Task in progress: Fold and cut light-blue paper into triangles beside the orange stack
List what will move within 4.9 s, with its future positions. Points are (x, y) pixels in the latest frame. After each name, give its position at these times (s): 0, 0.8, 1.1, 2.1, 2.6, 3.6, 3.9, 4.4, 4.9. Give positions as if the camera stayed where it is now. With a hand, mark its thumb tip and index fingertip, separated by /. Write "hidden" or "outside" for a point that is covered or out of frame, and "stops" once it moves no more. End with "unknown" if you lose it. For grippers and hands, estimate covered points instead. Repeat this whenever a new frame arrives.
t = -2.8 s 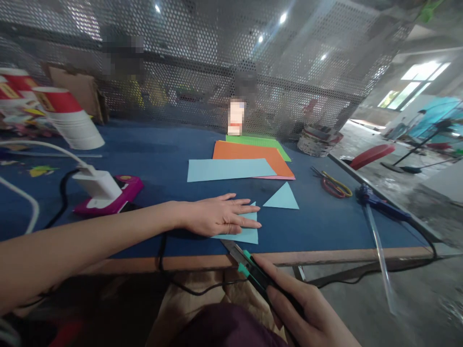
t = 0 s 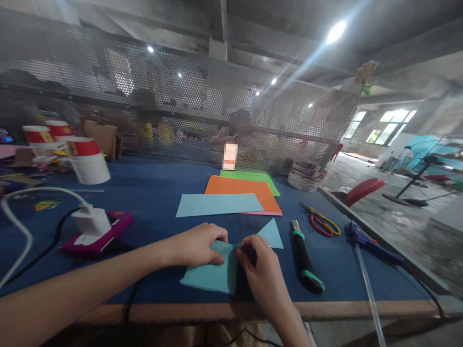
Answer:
folded light-blue paper triangle: (218, 273) (239, 253) (238, 253) (249, 248) (247, 248) (236, 248) (257, 228) (268, 234) (231, 187)
folded light-blue paper triangle: (271, 234) (271, 234) (271, 234) (271, 234) (271, 234) (271, 234) (271, 234) (260, 248) (231, 191)
small light-blue paper square: hidden (235, 187) (245, 188) (287, 208) stops
left hand: (228, 260)/(223, 251) (238, 179)/(235, 180) (249, 181)/(245, 182) (295, 202)/(291, 199) (284, 202)/(281, 198) (235, 237)/(231, 236) (253, 224)/(250, 221) (270, 234)/(266, 227) (235, 186)/(233, 184)
right hand: (242, 249)/(241, 248) (261, 248)/(260, 253) (260, 247)/(258, 256) (268, 247)/(263, 253) (267, 246)/(264, 252) (264, 237)/(263, 236) (277, 235)/(279, 221) (278, 243)/(280, 223) (269, 247)/(277, 225)

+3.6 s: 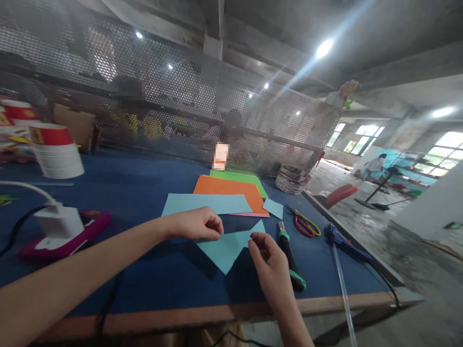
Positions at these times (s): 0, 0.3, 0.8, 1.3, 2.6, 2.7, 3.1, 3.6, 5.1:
folded light-blue paper triangle: (226, 250) (247, 229) (256, 235) (222, 187) (216, 187) stops
folded light-blue paper triangle: (258, 228) (258, 228) (248, 249) (222, 191) (217, 191) stops
long light-blue paper strip: (207, 202) (207, 202) (207, 202) (207, 202) (218, 199) (219, 199) (224, 217) (224, 234) (220, 239)
left hand: (224, 238)/(220, 237) (242, 225)/(239, 222) (258, 235)/(254, 228) (225, 186)/(223, 184) (219, 213)/(221, 205) (219, 211)/(219, 204) (219, 220)/(218, 215) (219, 227)/(215, 233) (192, 257)/(190, 246)
right hand: (253, 238)/(252, 237) (265, 236)/(267, 222) (266, 243)/(268, 224) (257, 248)/(266, 226) (256, 247)/(256, 231) (256, 247)/(255, 231) (257, 245)/(265, 223) (258, 248)/(253, 248) (236, 275)/(218, 272)

